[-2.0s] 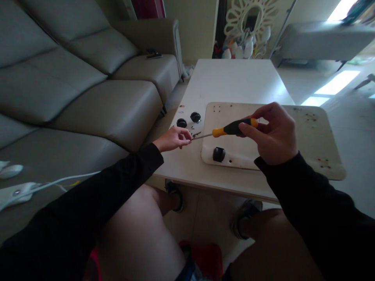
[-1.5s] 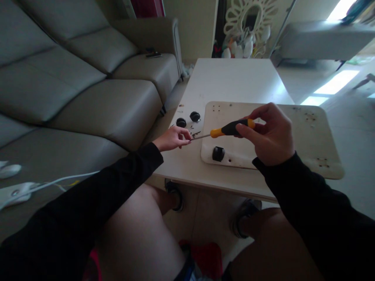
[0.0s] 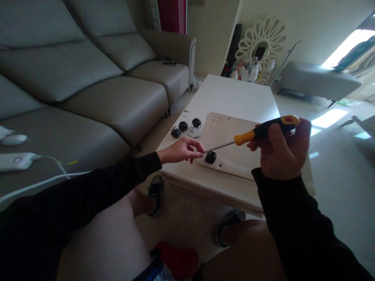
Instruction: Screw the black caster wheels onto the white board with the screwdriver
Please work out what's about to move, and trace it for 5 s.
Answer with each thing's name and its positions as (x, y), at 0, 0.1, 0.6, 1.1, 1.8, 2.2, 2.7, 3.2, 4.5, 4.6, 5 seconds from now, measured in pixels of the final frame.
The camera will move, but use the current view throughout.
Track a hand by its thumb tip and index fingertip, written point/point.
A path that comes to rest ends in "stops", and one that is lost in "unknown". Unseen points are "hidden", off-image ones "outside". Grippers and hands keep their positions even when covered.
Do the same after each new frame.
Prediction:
yellow and black screwdriver: (260, 132) (262, 131) (247, 133) (228, 135) (219, 133) (218, 135) (216, 136) (215, 137) (207, 136) stops
small screw: (205, 152) (205, 150) (210, 142) (200, 146) (197, 146) (198, 148) (198, 148) (197, 149) (193, 148) stops
black caster wheel: (211, 158) (211, 158) (211, 158) (213, 156) (211, 154) (210, 154) (209, 153) (206, 152) (199, 150) stops
left hand: (206, 158)/(202, 156) (206, 158)/(206, 151) (208, 174)/(209, 157) (212, 184)/(215, 158) (211, 191)/(217, 163) (212, 190)/(216, 168) (211, 190)/(216, 169) (210, 190)/(216, 172) stops
right hand: (265, 126)/(283, 124) (269, 125)/(288, 124) (247, 133)/(268, 125) (227, 137)/(245, 125) (218, 136)/(230, 122) (217, 139)/(230, 123) (213, 141)/(225, 124) (213, 141)/(222, 123) (211, 136)/(209, 121) (214, 136)/(211, 118) (215, 134)/(210, 119)

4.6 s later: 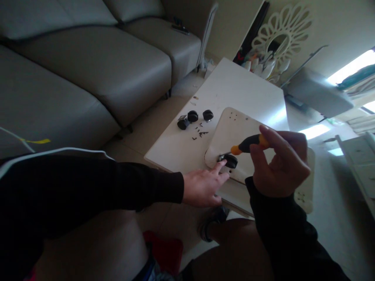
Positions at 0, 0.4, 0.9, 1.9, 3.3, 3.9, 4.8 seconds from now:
right hand: (250, 146)/(266, 126) (255, 144)/(264, 127) (254, 146)/(261, 127) (245, 145)/(263, 133) (243, 151)/(261, 147) (246, 154)/(264, 142) (245, 156)/(264, 144)

